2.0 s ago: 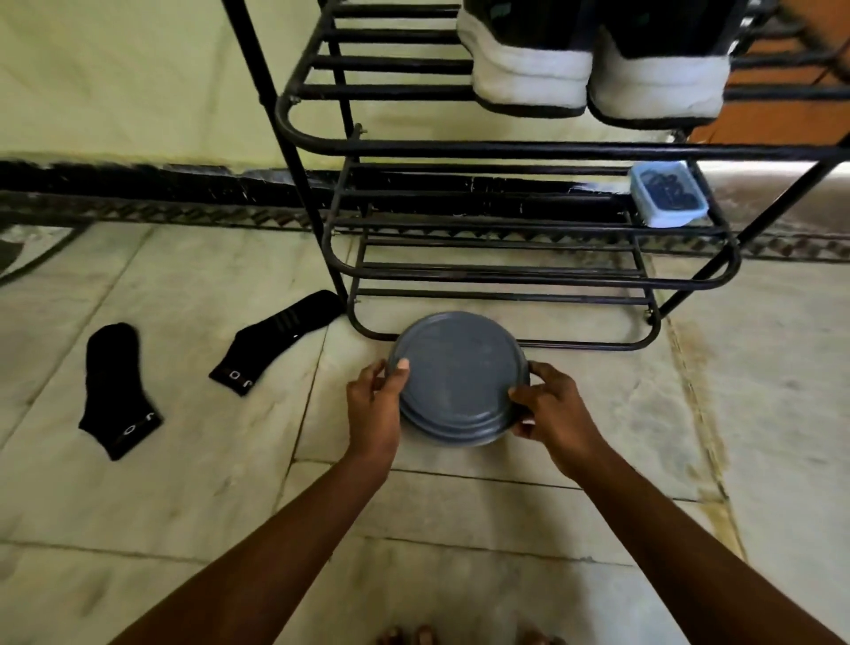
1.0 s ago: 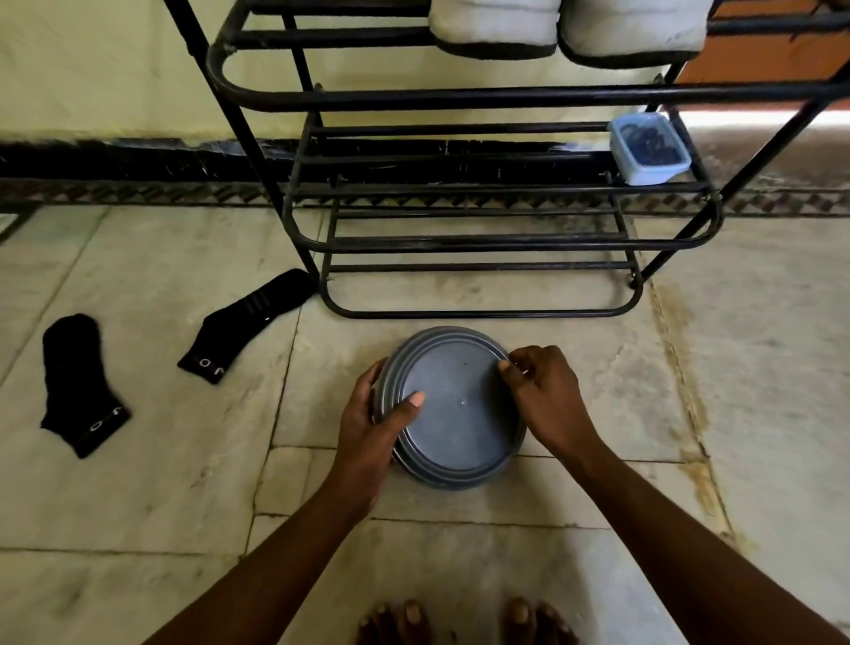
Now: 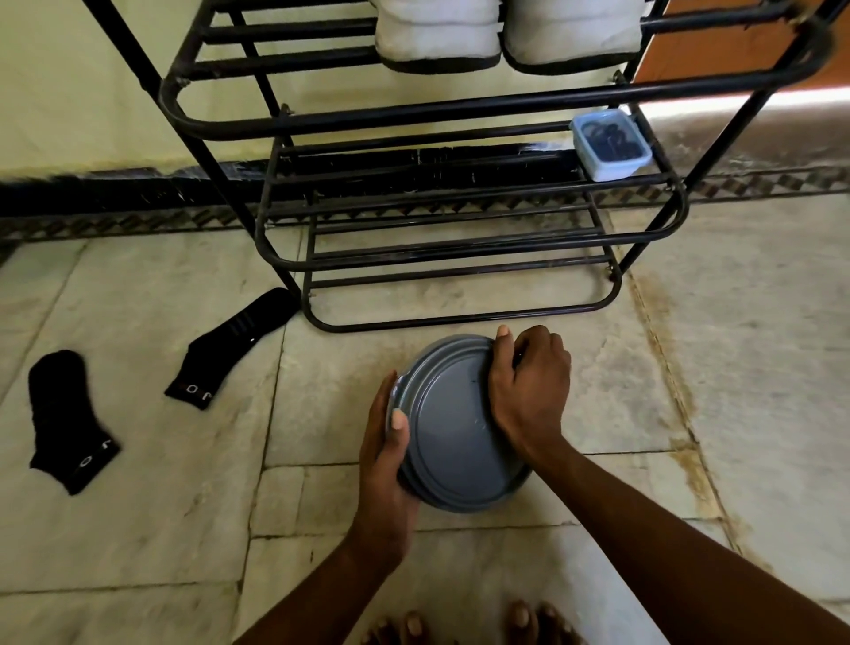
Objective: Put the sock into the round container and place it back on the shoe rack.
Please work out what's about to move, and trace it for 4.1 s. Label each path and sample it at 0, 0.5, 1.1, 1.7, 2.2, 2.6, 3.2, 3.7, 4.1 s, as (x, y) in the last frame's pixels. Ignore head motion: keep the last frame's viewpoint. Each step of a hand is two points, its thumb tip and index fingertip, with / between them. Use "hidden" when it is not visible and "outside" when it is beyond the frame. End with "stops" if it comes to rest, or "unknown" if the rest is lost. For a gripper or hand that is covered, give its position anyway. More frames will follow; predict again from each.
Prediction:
grey round lid: (460, 422) (464, 459) (461, 477) (452, 476) (450, 473) (449, 469) (437, 460) stops
clear round container: (448, 430) (431, 460) (438, 473) (426, 475) (421, 474) (418, 469) (407, 448) (388, 394) (387, 393)
left hand: (403, 408)/(403, 377) (389, 406)/(455, 427) (403, 447)/(457, 429) (385, 431)/(422, 433) (393, 441)/(435, 427) (396, 443)/(436, 429) (366, 423)/(420, 414) (337, 404)/(395, 405) (329, 401)/(374, 396)
right hand: (509, 327)/(513, 354) (481, 338)/(487, 367) (445, 346)/(464, 373) (417, 358)/(451, 373) (401, 408)/(455, 378) (402, 423)/(458, 378) (439, 456)/(460, 370) (447, 428)/(463, 385) (448, 426)/(459, 389)

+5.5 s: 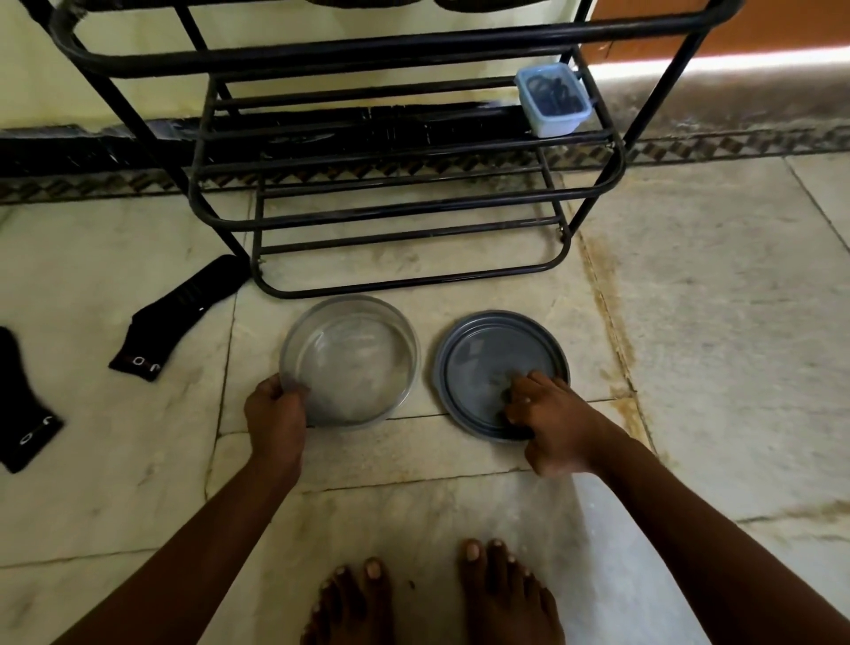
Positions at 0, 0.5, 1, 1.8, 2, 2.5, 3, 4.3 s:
grey round lid: (499, 374) (503, 352) stops
black ankle sock: (174, 314) (174, 314) (174, 314) (170, 360) (182, 387) (187, 381) (182, 379) (197, 348)
left hand: (304, 387)/(300, 372) (242, 394)/(227, 380) (155, 413)/(162, 369) (157, 385)/(166, 374) (181, 359)/(177, 357) (190, 349)/(179, 341) (164, 433)/(167, 393) (182, 343)/(182, 329)
right hand: (538, 458)/(522, 433) (379, 386)/(371, 372) (244, 392)/(237, 378) (216, 418)/(204, 401) (203, 407)/(202, 385) (204, 393)/(201, 375) (233, 400)/(204, 376) (198, 343)/(187, 326)

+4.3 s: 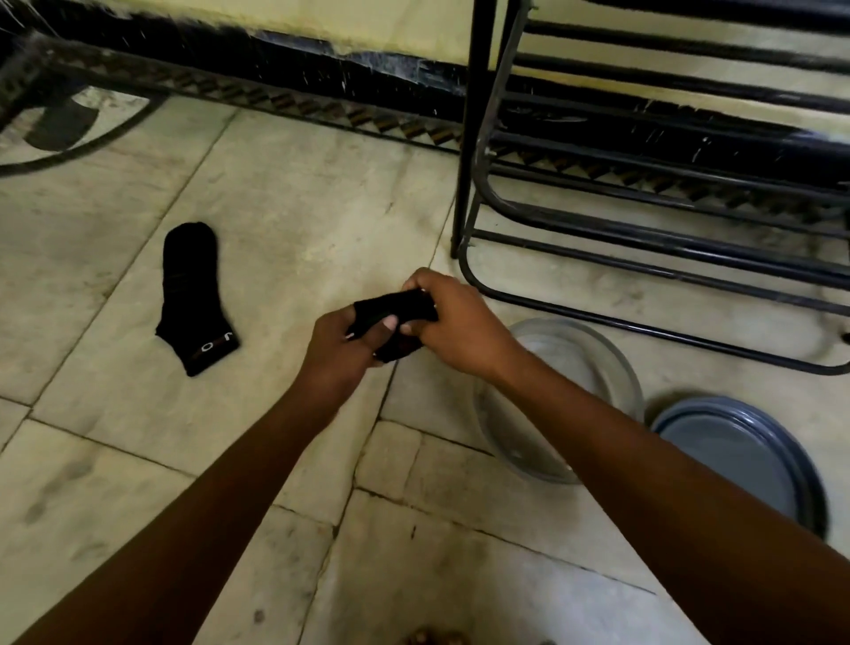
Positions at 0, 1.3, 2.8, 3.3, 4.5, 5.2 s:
black ankle sock: (394, 323) (538, 401) stops
black ankle sock: (194, 299) (194, 299) (404, 340) (411, 333) (412, 316) (499, 347)
left hand: (392, 319)/(392, 301) (272, 354)/(256, 326) (399, 320)/(392, 296) (404, 319)/(394, 299) (402, 318)/(399, 289) (494, 346)/(475, 354)
right hand: (407, 324)/(403, 302) (366, 340)/(372, 320) (432, 350)/(429, 340) (441, 343)/(437, 326) (439, 304)/(444, 303) (512, 333)/(512, 312)

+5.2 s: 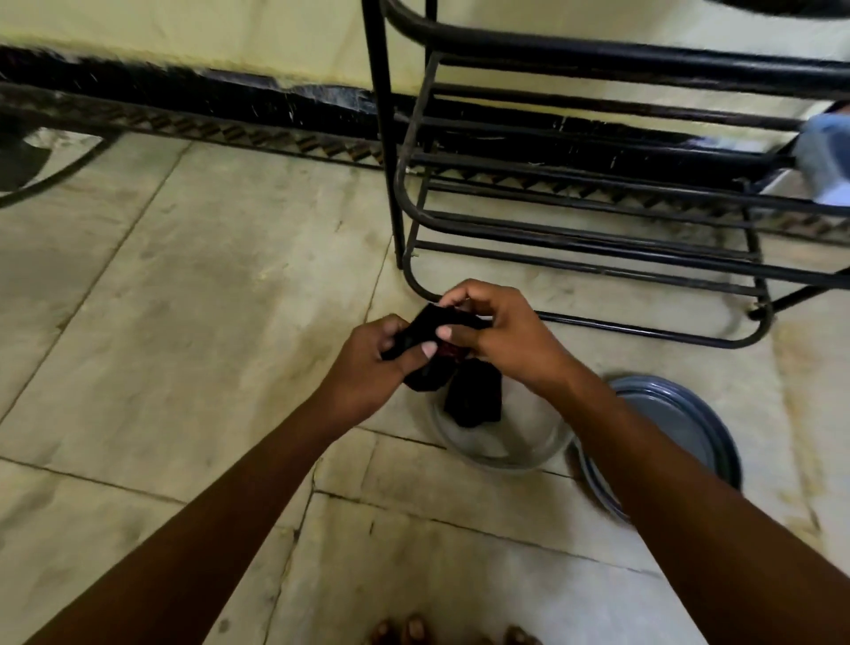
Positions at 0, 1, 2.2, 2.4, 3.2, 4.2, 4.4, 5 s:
grey round lid: (667, 435) (667, 435) (677, 444) (707, 415) (525, 398) (494, 389) stops
black ankle sock: (432, 343) (479, 391) (473, 391) (473, 391) hidden hidden hidden hidden
left hand: (427, 343)/(413, 352) (474, 398)/(467, 381) (529, 450)/(538, 439) (524, 436)/(539, 417) (459, 354)/(456, 345) (440, 353)/(433, 359) (438, 353)/(439, 363) (433, 353)/(426, 361)
right hand: (441, 329)/(440, 310) (531, 370)/(528, 349) (614, 496)/(623, 478) (643, 446)/(668, 426) (629, 368)/(600, 378) (565, 368)/(561, 377) (562, 353)/(554, 379) (557, 345)/(561, 378)

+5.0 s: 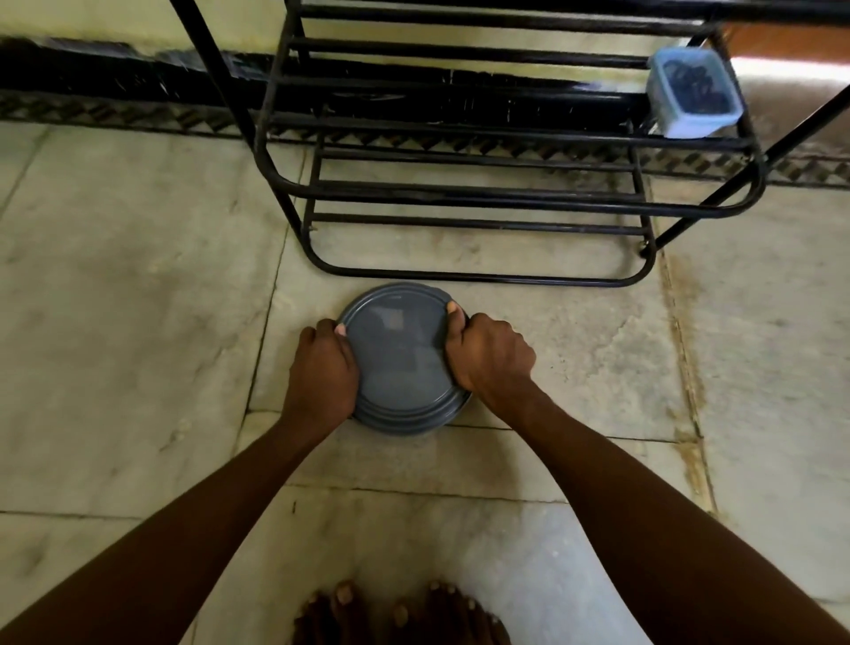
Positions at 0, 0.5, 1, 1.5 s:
grey round lid: (401, 355) (403, 354) (461, 311) (449, 118)
left hand: (336, 327)/(335, 336) (356, 341)/(335, 329) (381, 305)/(342, 257) (415, 169)/(363, 84)
right hand: (457, 303)/(470, 335) (455, 311)/(471, 347) (543, 328)/(579, 280) (502, 152)/(572, 88)

